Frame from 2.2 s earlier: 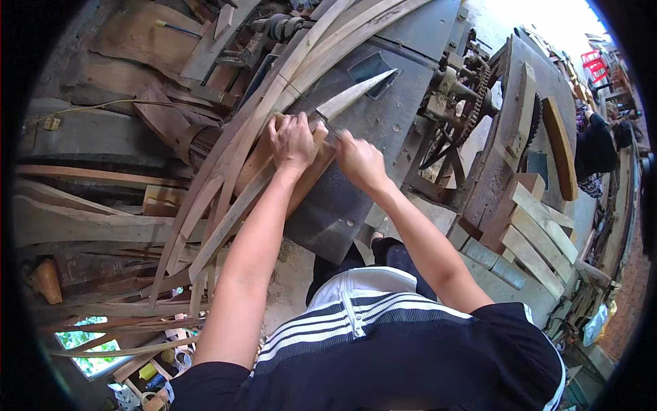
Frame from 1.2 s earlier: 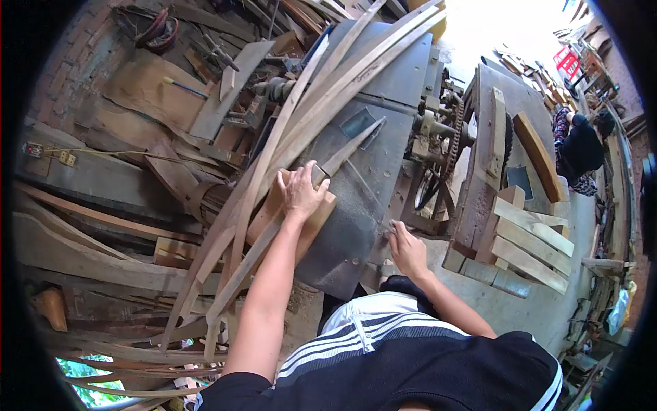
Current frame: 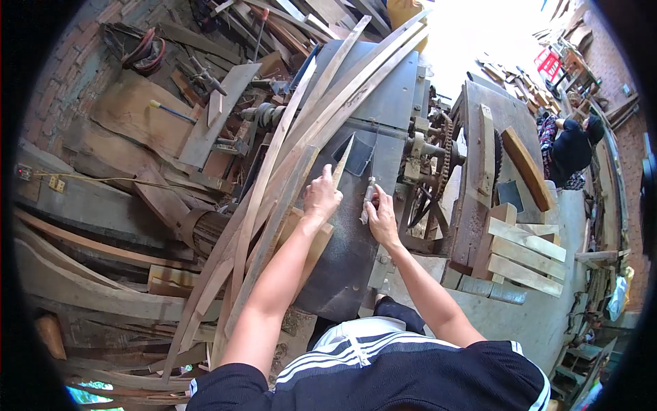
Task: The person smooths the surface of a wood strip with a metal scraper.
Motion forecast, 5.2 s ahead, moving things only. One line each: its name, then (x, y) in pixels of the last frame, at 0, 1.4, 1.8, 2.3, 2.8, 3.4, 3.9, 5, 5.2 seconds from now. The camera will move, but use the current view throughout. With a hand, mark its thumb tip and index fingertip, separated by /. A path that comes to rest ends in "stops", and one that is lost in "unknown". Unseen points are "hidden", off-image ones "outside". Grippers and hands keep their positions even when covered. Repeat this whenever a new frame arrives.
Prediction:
long tapered wood strip: (269, 238) (254, 274) (271, 263) (297, 254) (299, 248) (302, 242) (301, 252) (295, 240) (292, 246)
metal scraper blade with wrapped handle: (371, 177) (365, 184) (365, 184) (365, 184) (365, 184) (365, 184) (365, 184) (370, 172) (387, 175)
short pointed wood offcut: (342, 164) (349, 251) (351, 243) (413, 246) (469, 246) stops
left hand: (333, 189)/(328, 164) (248, 325)/(234, 312) (270, 344)/(277, 335) (266, 332)/(284, 325) (255, 340)/(265, 320) (271, 334)/(271, 319) (270, 336)/(253, 324) (286, 335)/(277, 322) (275, 330)/(284, 325)
right hand: (368, 202)/(378, 183) (371, 278)/(372, 259) (366, 275)/(371, 258) (413, 287)/(414, 274) (442, 280)/(467, 269) (393, 292)/(403, 275) (318, 286)/(293, 266) (362, 197)/(383, 175) (381, 193)/(382, 190)

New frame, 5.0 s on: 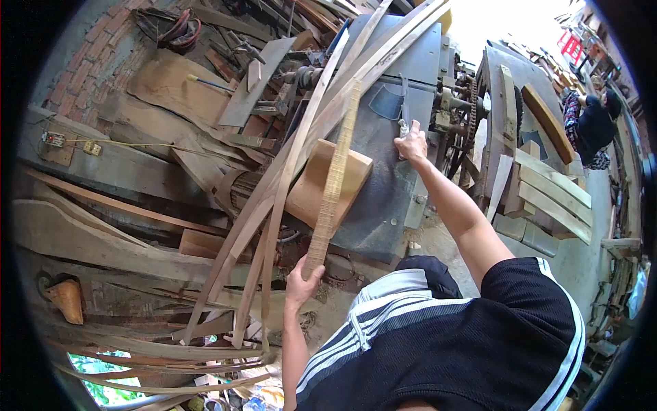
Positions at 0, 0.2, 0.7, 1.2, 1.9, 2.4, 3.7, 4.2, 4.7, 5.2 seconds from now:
long tapered wood strip: (335, 180) (332, 185) (333, 185) (337, 187) (329, 224) (329, 214) (325, 218) (330, 209) (324, 220) (329, 212)
metal scraper blade with wrapped handle: (404, 115) (420, 117) (448, 153) (431, 190) (325, 238) (301, 269) (297, 225) (278, 265) (318, 201) (306, 232)
left hand: (322, 267)/(313, 256) (312, 260)/(320, 261) (307, 255)/(328, 269) (311, 258)/(332, 268) (307, 267)/(324, 269) (312, 261)/(325, 264) (297, 255)/(309, 246) (296, 250)/(312, 246) (284, 260)/(299, 255) (284, 259)/(297, 253)
right hand: (397, 139)/(416, 120) (415, 135)/(416, 134) (442, 176)/(443, 177) (425, 212)/(431, 196) (350, 260)/(344, 239) (334, 288)/(319, 270) (330, 247)/(313, 228) (324, 278)/(305, 264) (350, 222)/(338, 206) (336, 242)/(318, 231)

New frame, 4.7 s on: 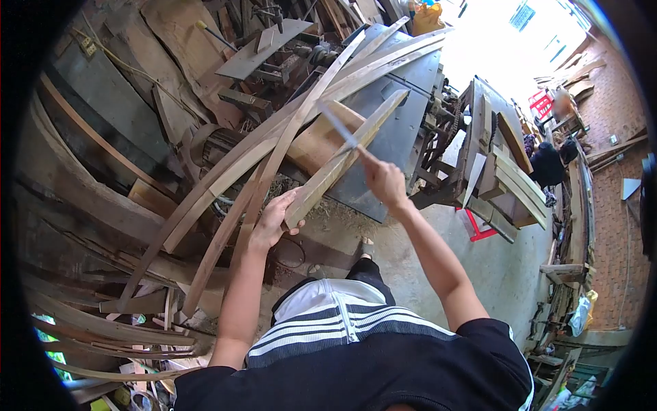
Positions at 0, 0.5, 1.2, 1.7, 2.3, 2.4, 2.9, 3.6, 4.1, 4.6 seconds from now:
metal scraper blade with wrapped handle: (347, 137) (331, 161) (370, 110) (336, 138) (291, 185) (317, 165) (328, 158) (344, 135) (336, 122) (329, 130)
left hand: (292, 192)/(306, 192) (288, 193)/(302, 192) (291, 197)/(306, 194) (300, 195)/(316, 196) (306, 193)/(320, 193) (307, 188)/(320, 187) (298, 196)/(313, 196) (289, 198)/(304, 197) (291, 207)/(311, 204) (293, 191)/(314, 191)
right hand: (367, 166)/(359, 149) (351, 182)/(339, 165) (387, 136)/(380, 119) (356, 172)/(348, 147) (334, 212)/(316, 193) (336, 198)/(322, 177) (349, 188)/(339, 163) (362, 157)/(353, 142) (354, 151)/(348, 133) (350, 158)/(343, 143)

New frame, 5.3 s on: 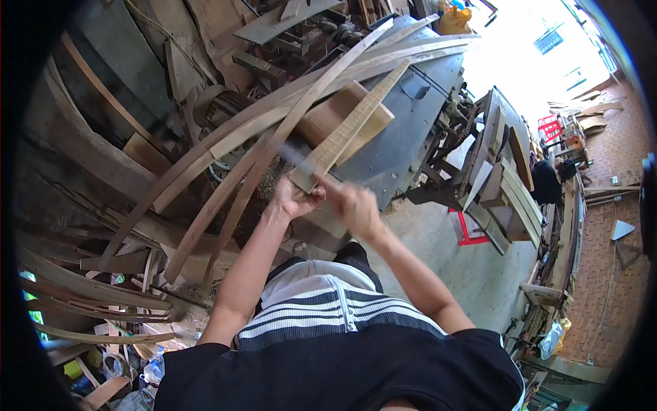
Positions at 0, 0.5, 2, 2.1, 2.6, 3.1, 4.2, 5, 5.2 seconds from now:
metal scraper blade with wrapped handle: (307, 167) (291, 163) (301, 152) (310, 124) (322, 121) (311, 157) (346, 112) (351, 110) (320, 147)
left hand: (304, 169)/(318, 170) (299, 156)/(318, 157) (307, 158)/(321, 156) (311, 156)/(323, 153) (304, 154)/(320, 151) (305, 155)/(320, 153) (309, 171)/(324, 167) (330, 186)/(316, 185) (330, 186)/(314, 184)
right hand: (337, 196)/(322, 173) (326, 194)/(312, 173) (328, 182)/(316, 162) (336, 157)/(327, 138) (341, 156)/(334, 137) (339, 188)/(329, 172) (360, 149)/(354, 130) (364, 143)/(362, 124) (342, 185)/(334, 160)

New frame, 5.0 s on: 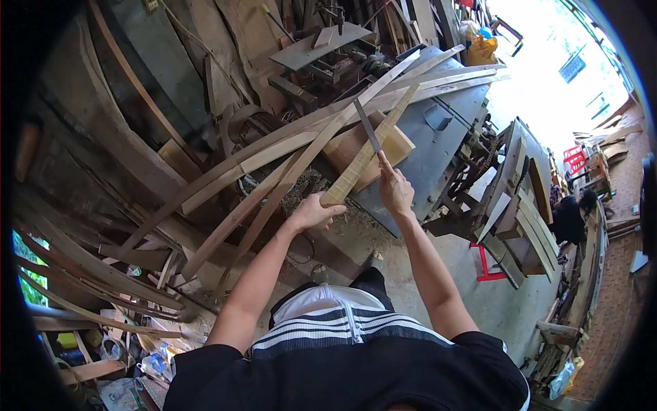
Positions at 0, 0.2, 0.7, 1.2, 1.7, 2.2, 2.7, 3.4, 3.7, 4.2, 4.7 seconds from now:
metal scraper blade with wrapped handle: (373, 139) (341, 171) (361, 155) (360, 127) (363, 139) (337, 164) (389, 138) (351, 153) (369, 137) (375, 128) (415, 91)
left hand: (347, 208)/(335, 207) (348, 208)/(334, 205) (349, 208)/(340, 217) (350, 207)/(342, 213) (346, 204)/(329, 200) (338, 208)/(315, 198) (336, 211)/(315, 202) (336, 207)/(317, 196) stops
right hand: (383, 170)/(382, 152) (359, 208)/(353, 185) (377, 182)/(369, 162) (376, 157)/(369, 141) (377, 163)/(369, 145) (369, 185)/(357, 172) (403, 156)/(393, 138) (381, 175)/(367, 155) (390, 156)/(381, 137) (405, 146)/(399, 136) (429, 107)/(422, 99)

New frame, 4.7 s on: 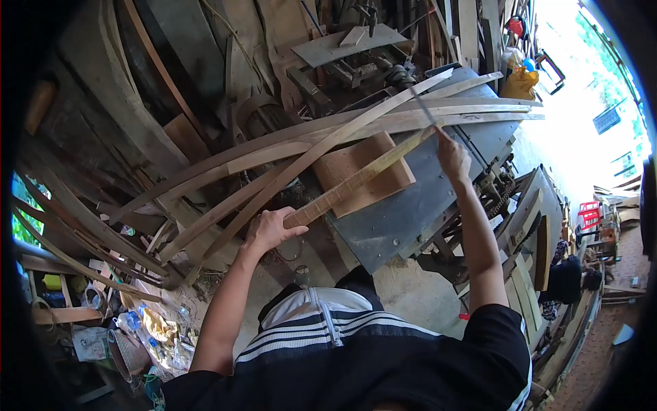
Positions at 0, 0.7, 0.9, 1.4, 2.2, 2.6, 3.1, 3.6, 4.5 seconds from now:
long tapered wood strip: (357, 181) (355, 179) (352, 181) (350, 182) (355, 185) (367, 192) (368, 192) (366, 193) (373, 192)
metal scraper blade with wrapped handle: (430, 118) (341, 175) (363, 150) (358, 153) (344, 165) (357, 182) (333, 198) (370, 169) (385, 172)
left hand: (308, 231)/(295, 213) (314, 230)/(309, 234) (315, 231)/(308, 235) (317, 236)/(310, 240) (326, 237)/(312, 231) (323, 238)/(303, 224) (322, 238)/(302, 221) (323, 242)/(306, 225) (325, 240)/(307, 226)
right hand: (442, 140)/(436, 129) (367, 201)/(355, 182) (380, 179)/(372, 158) (366, 187)/(365, 167) (354, 202)/(349, 180) (366, 211)/(362, 189) (355, 230)/(344, 212) (384, 202)/(379, 182) (393, 193)/(387, 175)

